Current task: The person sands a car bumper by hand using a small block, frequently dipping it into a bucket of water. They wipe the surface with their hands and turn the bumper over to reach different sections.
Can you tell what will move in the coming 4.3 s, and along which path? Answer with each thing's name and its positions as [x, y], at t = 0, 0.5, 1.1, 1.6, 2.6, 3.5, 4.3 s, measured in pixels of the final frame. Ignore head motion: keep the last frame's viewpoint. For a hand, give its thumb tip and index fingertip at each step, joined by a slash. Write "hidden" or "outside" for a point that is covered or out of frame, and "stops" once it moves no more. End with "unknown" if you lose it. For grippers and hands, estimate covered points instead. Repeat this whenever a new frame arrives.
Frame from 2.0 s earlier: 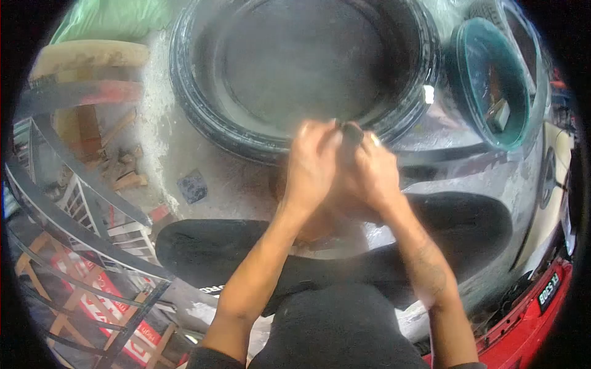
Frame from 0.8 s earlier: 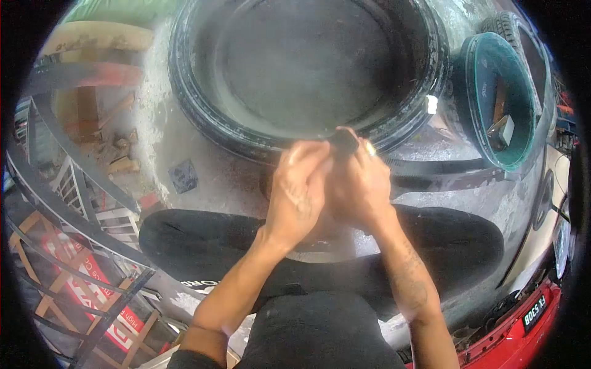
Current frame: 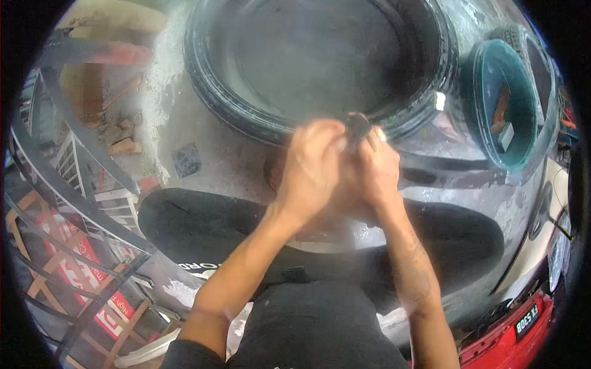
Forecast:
sanding block with dark sandpaper: [343, 134] [342, 135] [348, 128] [341, 135] [342, 130] [342, 138] [366, 106]
left hand: [338, 141]/[339, 129] [338, 143]/[338, 134] [344, 133]/[345, 122] [338, 143]/[334, 128] [336, 134]/[335, 125] [339, 143]/[337, 133] [363, 110]/[358, 102]

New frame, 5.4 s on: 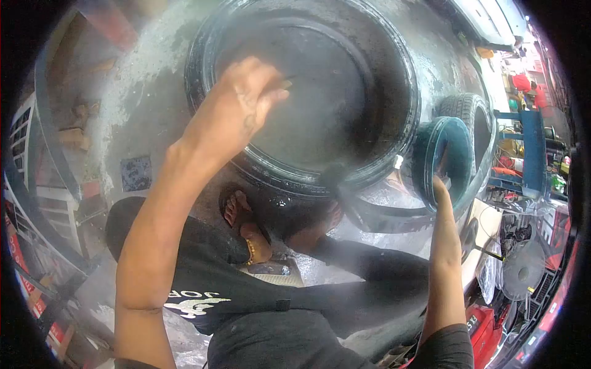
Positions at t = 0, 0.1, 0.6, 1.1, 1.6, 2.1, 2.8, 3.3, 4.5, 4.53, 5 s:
long dark bumper lip: [402, 220] [402, 220] [402, 220] [402, 220] [403, 234] [415, 233] [471, 272] [472, 278] [456, 237] [457, 237] [439, 264]
sanding block with dark sandpaper: [286, 79] [291, 76] [328, 80] [304, 76] [284, 74] [296, 85] [317, 116] [159, 23] [251, 180] [251, 176] [169, 111]
left hand: [282, 94]/[275, 77] [288, 92]/[281, 74] [325, 100]/[313, 81] [307, 94]/[294, 75] [287, 95]/[282, 70] [298, 109]/[291, 73] [311, 128]/[313, 97] [194, 20]/[175, 12] [246, 151]/[241, 137] [247, 146]/[240, 133] [165, 72]/[158, 70]
right hand: [425, 172]/[422, 175] [436, 165]/[432, 165] [326, 198]/[321, 185] [329, 193]/[341, 163] [331, 200]/[350, 168] [363, 216]/[375, 213] [476, 307]/[484, 297] [326, 199]/[350, 189] [473, 214]/[469, 208] [473, 215]/[470, 209] [440, 244]/[435, 233]

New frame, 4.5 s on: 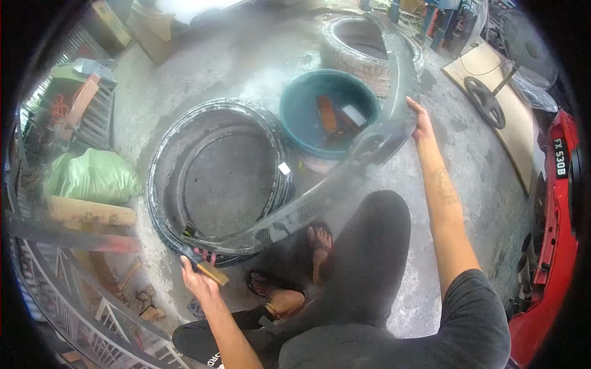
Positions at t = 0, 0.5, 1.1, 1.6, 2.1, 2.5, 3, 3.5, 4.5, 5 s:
long dark bumper lip: [371, 152] [358, 201] [328, 224] [341, 214] [335, 212] [353, 191] [335, 206] [349, 205] [340, 177] [269, 201]
sanding block with dark sandpaper: [203, 266] [156, 266] [134, 270] [124, 273] [168, 261] [174, 263] [176, 270] [172, 271] [143, 245] [106, 216]
teal-rimmed water bucket: [330, 116] [330, 116] [330, 116] [330, 116] [330, 116] [330, 116] [331, 116] [319, 98] [294, 75] [294, 75]
left hand: [182, 257]/[185, 253] [139, 257]/[142, 256] [113, 253]/[110, 248] [103, 257]/[104, 250] [152, 249]/[157, 247] [159, 253]/[164, 249] [155, 259]/[157, 258] [154, 257]/[159, 257] [128, 229]/[134, 228] [96, 202]/[99, 203]
right hand: [407, 99]/[400, 98] [397, 163]/[387, 161] [387, 172]/[369, 176] [388, 169]/[377, 164] [388, 174]/[377, 173] [393, 165]/[400, 164] [359, 134]/[352, 131] [344, 103]/[338, 102] [334, 138]/[353, 147] [303, 150]/[322, 161]

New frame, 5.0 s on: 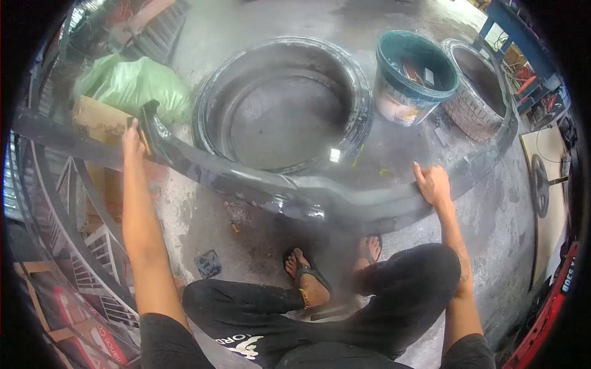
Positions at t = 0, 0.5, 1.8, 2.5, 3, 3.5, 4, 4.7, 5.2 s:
long dark bumper lip: [369, 205] [362, 189] [385, 188] [385, 188] [385, 188] [366, 186] [376, 182] [390, 187] [363, 185]
sanding block with dark sandpaper: [141, 137] [148, 200] hidden [281, 158] [223, 201] [233, 202] [219, 151] [244, 141] [237, 154]
left hand: [134, 117]/[137, 119] [141, 177]/[147, 173] [271, 189]/[267, 180] [295, 155]/[288, 155] [226, 163]/[231, 161] [226, 175]/[232, 174] [203, 121]/[209, 121] [231, 106]/[236, 107] [227, 121]/[231, 121]
right hand: [413, 164]/[422, 182] [395, 154]/[401, 151] [372, 286]/[377, 295] [469, 236]/[468, 234] [387, 165]/[393, 161] [358, 156]/[371, 157] [348, 159]/[347, 141] [375, 160]/[387, 175] [353, 157]/[361, 146]

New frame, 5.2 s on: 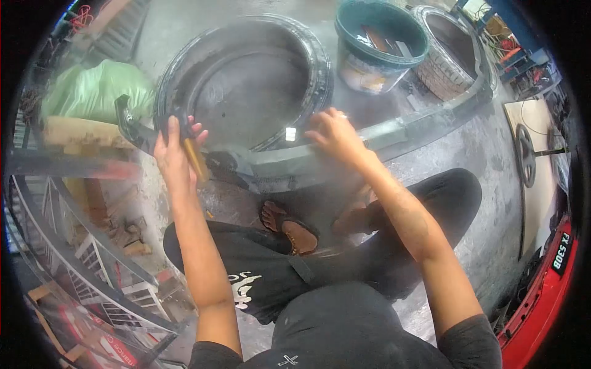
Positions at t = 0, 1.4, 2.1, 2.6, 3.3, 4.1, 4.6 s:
long dark bumper lip: [323, 161] [307, 162] [313, 161] [323, 160] [336, 155] [322, 157] [319, 144]
sanding block with dark sandpaper: [188, 148] [167, 140] [166, 140] [168, 140] [166, 140] [168, 138] [161, 117]
small white soap piece: [290, 134] [267, 148] hidden hidden hidden hidden hidden
left hand: [173, 118]/[179, 116] [173, 140]/[163, 134] [172, 143]/[159, 135] [173, 143]/[161, 135] [170, 141]/[160, 134] [172, 142]/[160, 132] [163, 120]/[156, 111]
right hand: [310, 133]/[319, 120] [269, 156]/[260, 141] [278, 158]/[274, 153] [330, 148]/[328, 146] [359, 149]/[362, 147] [373, 169]/[354, 127] [357, 157]/[342, 115]

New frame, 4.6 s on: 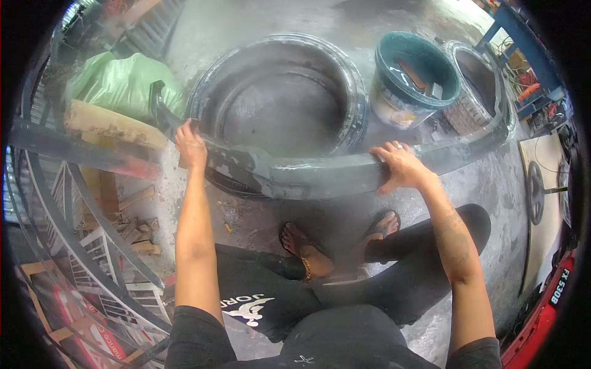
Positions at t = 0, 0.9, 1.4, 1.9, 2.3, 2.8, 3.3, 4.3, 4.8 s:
long dark bumper lip: [346, 175] [355, 170] [362, 171] stops
sanding block with dark sandpaper: [194, 126] [224, 152] [227, 143] [227, 147] [244, 125] [249, 120] [238, 129] [221, 134] [238, 129]
small white soap piece: hidden hidden hidden [426, 98] [414, 84] [399, 67] [300, 189] [408, 173] [417, 154]
left hand: [195, 130]/[190, 120] [228, 154]/[224, 142] [229, 149]/[225, 135] [227, 150]/[224, 138] [244, 129]/[242, 115] [247, 126]/[245, 111] [245, 130]/[237, 115] [227, 133]/[222, 120] [245, 130]/[238, 114]
right hand: [383, 194]/[373, 152] [302, 189]/[296, 182] [284, 184]/[282, 181] [423, 101]/[423, 96] [404, 86]/[401, 83] [401, 71]/[396, 67] [314, 202]/[301, 192] [409, 179]/[408, 174] [419, 158]/[423, 153]

